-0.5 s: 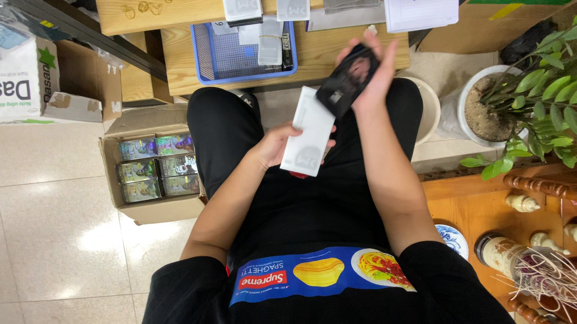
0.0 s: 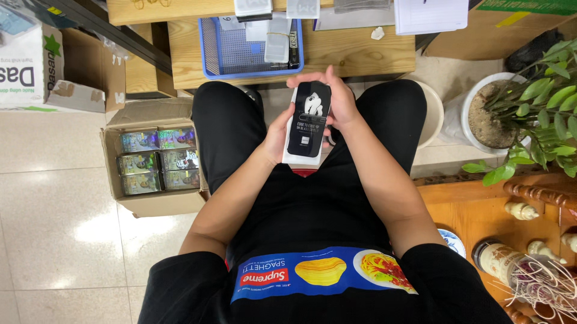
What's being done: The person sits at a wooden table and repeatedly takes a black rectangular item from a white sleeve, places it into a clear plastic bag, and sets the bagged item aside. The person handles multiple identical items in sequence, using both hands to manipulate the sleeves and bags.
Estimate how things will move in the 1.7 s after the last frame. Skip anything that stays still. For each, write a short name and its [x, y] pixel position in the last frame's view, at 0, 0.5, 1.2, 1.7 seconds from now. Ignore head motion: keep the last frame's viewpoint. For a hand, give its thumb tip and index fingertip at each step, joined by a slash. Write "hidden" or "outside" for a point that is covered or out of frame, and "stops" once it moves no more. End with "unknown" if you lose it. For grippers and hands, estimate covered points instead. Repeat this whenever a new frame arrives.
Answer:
black screen protector with gorilla print: [308, 119] [296, 112] [286, 71] [294, 92]
white paper sleeve: [303, 135] [289, 119] [279, 75] [291, 95]
left hand: [294, 104]/[326, 119] [281, 103]/[310, 101] [264, 61]/[303, 61] [271, 75]/[299, 78]
right hand: [330, 68]/[297, 78] [313, 104]/[303, 69] [293, 151]/[272, 118] [299, 131]/[275, 103]

